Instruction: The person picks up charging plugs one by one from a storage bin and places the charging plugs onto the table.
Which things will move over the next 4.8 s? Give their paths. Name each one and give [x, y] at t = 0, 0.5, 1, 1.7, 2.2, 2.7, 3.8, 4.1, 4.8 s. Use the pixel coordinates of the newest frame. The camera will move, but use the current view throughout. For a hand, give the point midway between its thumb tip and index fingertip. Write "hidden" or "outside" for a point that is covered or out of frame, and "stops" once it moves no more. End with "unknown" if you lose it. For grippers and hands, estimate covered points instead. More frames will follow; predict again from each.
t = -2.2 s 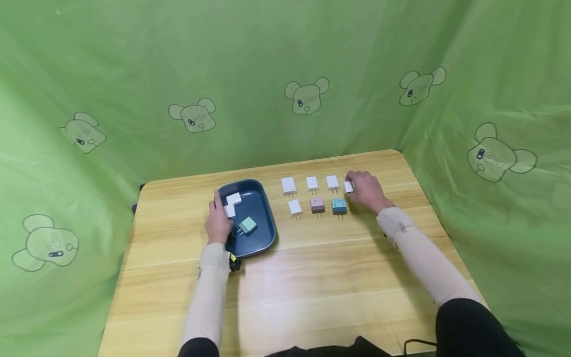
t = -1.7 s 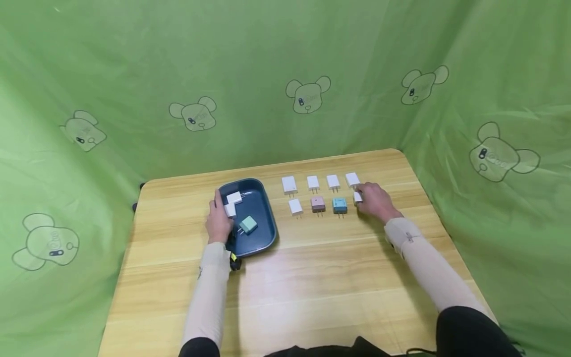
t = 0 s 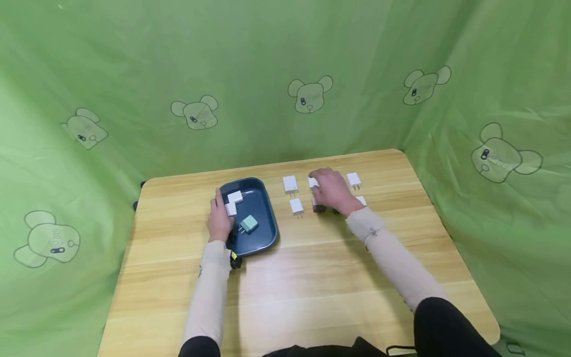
white charging plug: [231, 209] [231, 209] [231, 209] [231, 210] [240, 215] [242, 210] [274, 181] [284, 186] [294, 216]
right hand: [327, 182] [281, 193] [257, 208] [248, 216] [258, 221] [257, 211] [284, 188] [294, 194] [304, 218]

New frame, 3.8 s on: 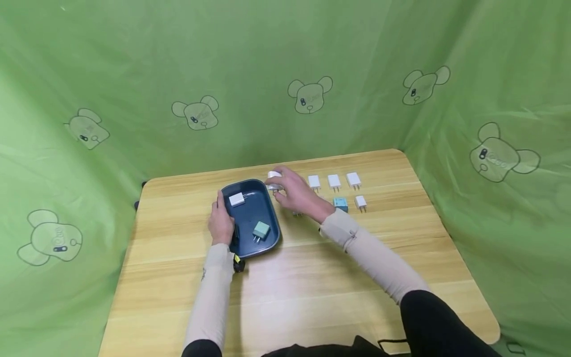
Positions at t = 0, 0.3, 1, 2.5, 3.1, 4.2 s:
white charging plug: [274, 180] [284, 186] [294, 216] [296, 232] hidden [297, 231]
right hand: [284, 188] [294, 194] [304, 218] [305, 216] [274, 207] [268, 234]

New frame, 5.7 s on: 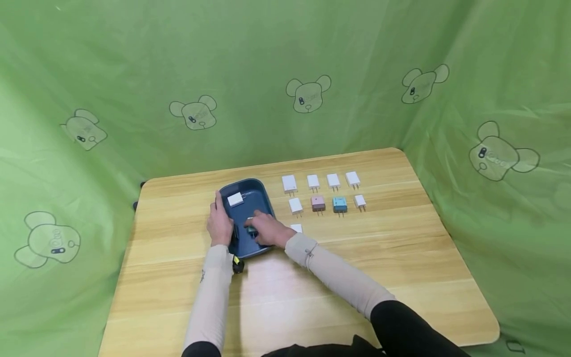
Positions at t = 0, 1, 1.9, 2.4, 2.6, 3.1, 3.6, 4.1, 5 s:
mint green charging plug: [252, 227] [256, 216] [296, 206] [311, 219] [314, 223] [316, 227] [316, 227] [316, 228] hidden
right hand: [265, 231] [269, 221] [307, 206] [323, 219] [327, 222] [330, 227] [331, 224] [331, 226] [313, 207]

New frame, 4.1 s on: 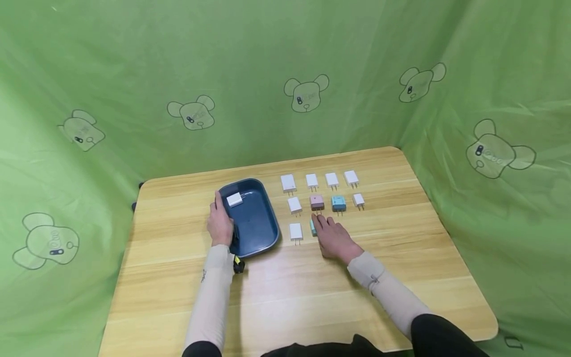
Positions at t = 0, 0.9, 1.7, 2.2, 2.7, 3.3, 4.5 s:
right hand: [330, 225] [311, 206] [262, 219] [254, 227] [251, 236] [256, 242] [260, 235]

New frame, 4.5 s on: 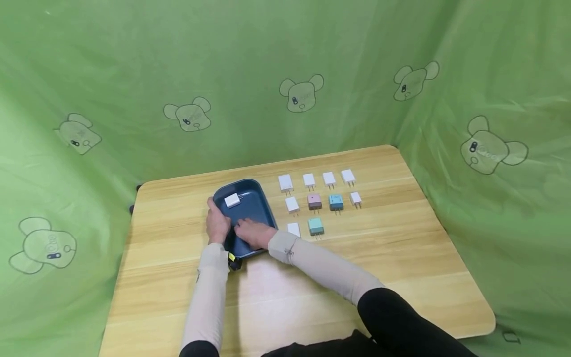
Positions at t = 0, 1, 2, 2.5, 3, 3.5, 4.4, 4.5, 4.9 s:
black charging plug: [238, 230] hidden [290, 201] [312, 202] [331, 209] [338, 220] [337, 225] stops
right hand: [258, 235] [265, 219] [306, 207] [332, 211] [348, 218] [356, 225] [354, 231] stops

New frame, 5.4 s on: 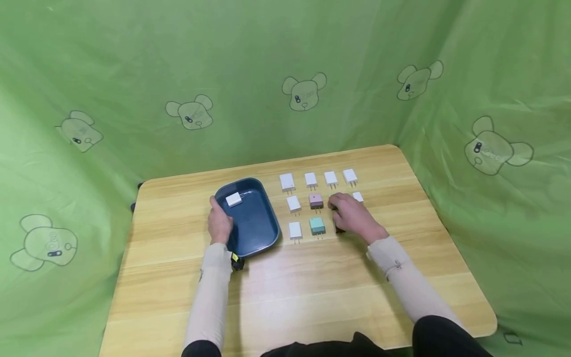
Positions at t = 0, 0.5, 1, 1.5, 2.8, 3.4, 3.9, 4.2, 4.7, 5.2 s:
white charging plug: [234, 199] [234, 199] [234, 199] [234, 199] [232, 199] [233, 202] [239, 211] [241, 213] [243, 212] [243, 199]
right hand: [344, 209] [316, 197] [285, 193] [260, 197] [249, 204] [248, 208] [255, 213] [254, 215] [254, 212] [255, 201]

